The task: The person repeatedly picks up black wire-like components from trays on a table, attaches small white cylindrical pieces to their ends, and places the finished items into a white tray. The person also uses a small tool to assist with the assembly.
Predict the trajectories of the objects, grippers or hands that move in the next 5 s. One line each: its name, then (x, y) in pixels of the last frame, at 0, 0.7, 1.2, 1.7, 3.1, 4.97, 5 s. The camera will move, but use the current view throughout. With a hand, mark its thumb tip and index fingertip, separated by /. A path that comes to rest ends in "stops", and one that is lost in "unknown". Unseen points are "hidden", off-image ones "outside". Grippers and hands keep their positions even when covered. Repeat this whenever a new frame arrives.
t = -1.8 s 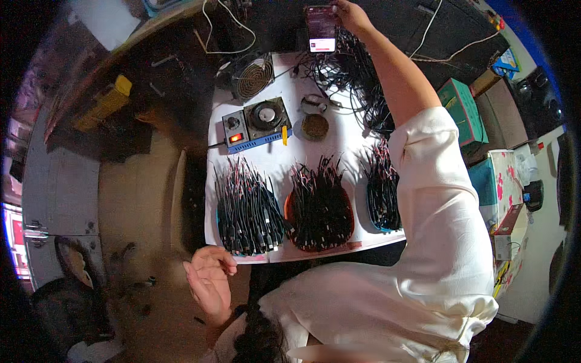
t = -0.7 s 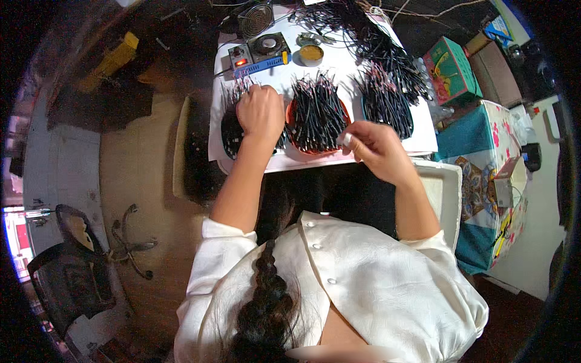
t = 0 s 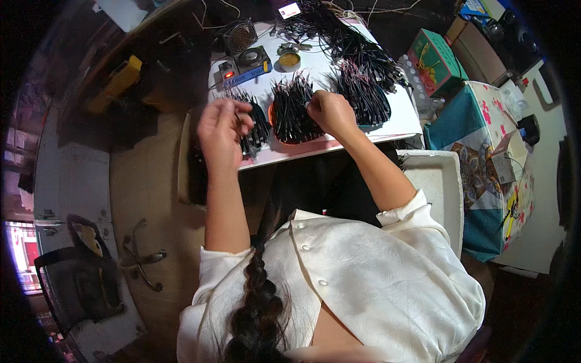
bunch of short black cables: (243, 123) (321, 176) (348, 189) (343, 192) (339, 144) (356, 149) (354, 146)
left hand: (227, 103)/(235, 104) (323, 167)/(330, 166) (349, 191)/(352, 186) (337, 196)/(342, 190) (337, 145)/(341, 141) (356, 154)/(360, 157) (354, 150)/(358, 152)
right hand: (309, 105)/(315, 105) (336, 198)/(342, 191) (361, 181)/(360, 177) (358, 185)/(352, 178) (379, 94)/(381, 87) (366, 137)/(358, 140) (364, 132)/(356, 136)

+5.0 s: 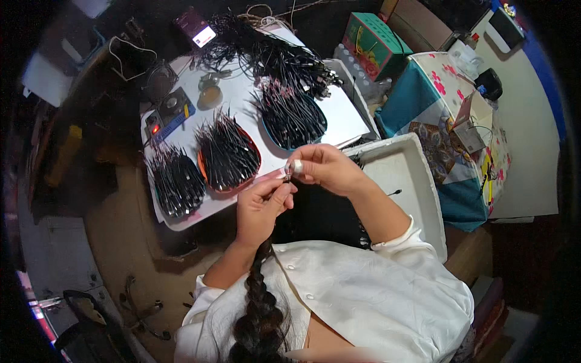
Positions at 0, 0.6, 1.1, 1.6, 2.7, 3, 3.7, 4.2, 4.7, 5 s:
bunch of short black cables: (288, 181) (256, 150) (288, 132) (314, 191) (305, 172) (311, 172) (304, 176) (307, 184) (313, 192) (310, 190)
long black USB cable: hidden (292, 53) (301, 188) (332, 166) (315, 169) hidden hidden hidden hidden hidden
left hand: (288, 186)/(294, 186) (256, 151)/(267, 152) (277, 95)/(288, 100) (310, 191)/(320, 198) (306, 172)/(315, 168) (309, 174)/(319, 171) (303, 181)/(311, 174) (305, 187)/(314, 188) (311, 195)/(319, 198) (308, 193)/(317, 196)
right hand: (294, 164)/(288, 169) (288, 49)/(292, 55) (315, 217)/(320, 214) (352, 150)/(341, 141) (326, 169)/(320, 162) (324, 168)/(320, 160) (324, 169)/(315, 165) (317, 175)/(310, 168) (322, 182)/(312, 182) (316, 182)/(310, 184)

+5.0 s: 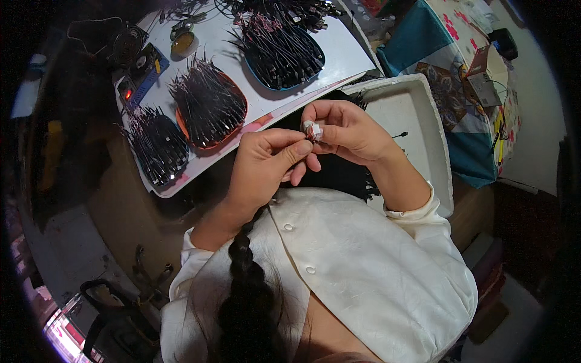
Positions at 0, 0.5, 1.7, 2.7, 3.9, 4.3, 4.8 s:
bunch of short black cables: (309, 140) (301, 149) (293, 167) (289, 170) (278, 204) (291, 196) (283, 199)
left hand: (306, 143)/(318, 147) (297, 151)/(307, 149) (291, 172)/(295, 174) (282, 177)/(285, 167) (274, 193)/(283, 186) (287, 196)/(295, 190) (276, 194)/(288, 190)
right hand: (316, 131)/(308, 132) (307, 136)/(292, 126) (310, 166)/(308, 156) (306, 172)/(305, 166) (313, 181)/(306, 168) (305, 194)/(304, 178) (304, 193)/(300, 186)

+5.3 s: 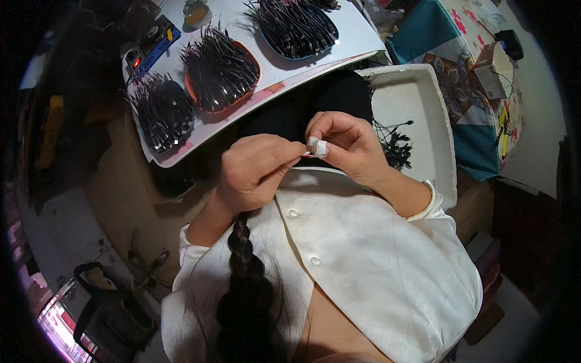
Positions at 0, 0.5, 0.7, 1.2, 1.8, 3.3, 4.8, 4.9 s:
bunch of short black cables: (304, 155) (302, 158) (307, 163) (305, 162) (298, 142) (188, 22) (146, 41) (146, 40)
left hand: (291, 156)/(300, 148) (298, 161)/(308, 155) (300, 166)/(309, 160) (294, 157)/(311, 152) (293, 146)/(299, 134) (185, 21)/(184, 22) (140, 42)/(141, 43) (141, 43)/(141, 43)
right hand: (316, 151)/(313, 146) (318, 152)/(317, 140) (326, 162)/(320, 161) (320, 157)/(321, 146) (310, 140)/(312, 132) (297, 116)/(283, 99) (292, 122)/(278, 105) (293, 123)/(279, 105)

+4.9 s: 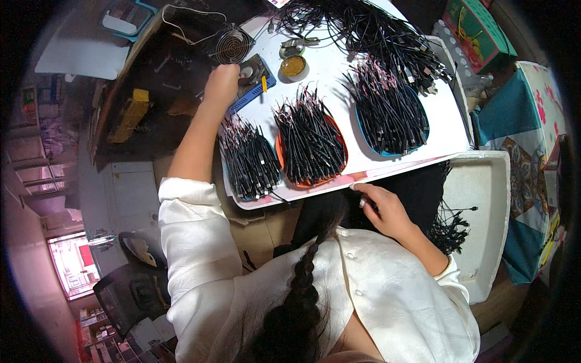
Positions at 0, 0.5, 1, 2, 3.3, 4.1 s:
bunch of short black cables: (240, 74) (224, 75) (445, 253) hidden hidden hidden
left hand: (234, 76)/(234, 76) (220, 74)/(219, 69) (449, 294)/(472, 246) (244, 183)/(241, 183) (269, 166)/(277, 166) (267, 175)/(275, 174)
right hand: (365, 206)/(358, 187) (373, 211)/(366, 197) (405, 275)/(400, 250) (446, 177)/(446, 175) (322, 126)/(336, 125) (316, 119)/(325, 112)

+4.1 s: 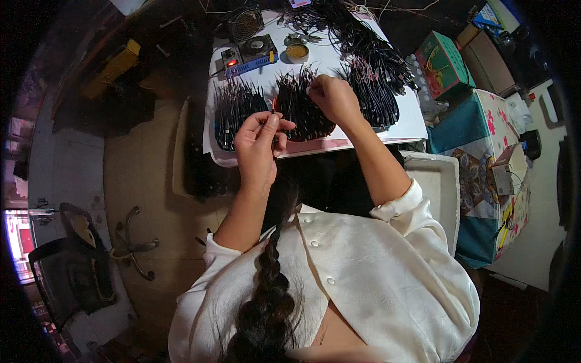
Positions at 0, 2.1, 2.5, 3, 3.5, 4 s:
bunch of short black cables: (274, 123) (284, 139) (332, 180) (353, 198) (345, 211) (342, 206)
left hand: (273, 116)/(279, 117) (279, 137)/(284, 131) (329, 171)/(335, 158) (348, 198)/(355, 193) (337, 210)/(347, 205) (334, 207)/(342, 201)
right hand: (311, 92)/(317, 90) (324, 98)/(333, 95) (341, 182)/(352, 179) (374, 194)/(371, 185) (364, 208)/(359, 200) (359, 202)/(350, 198)

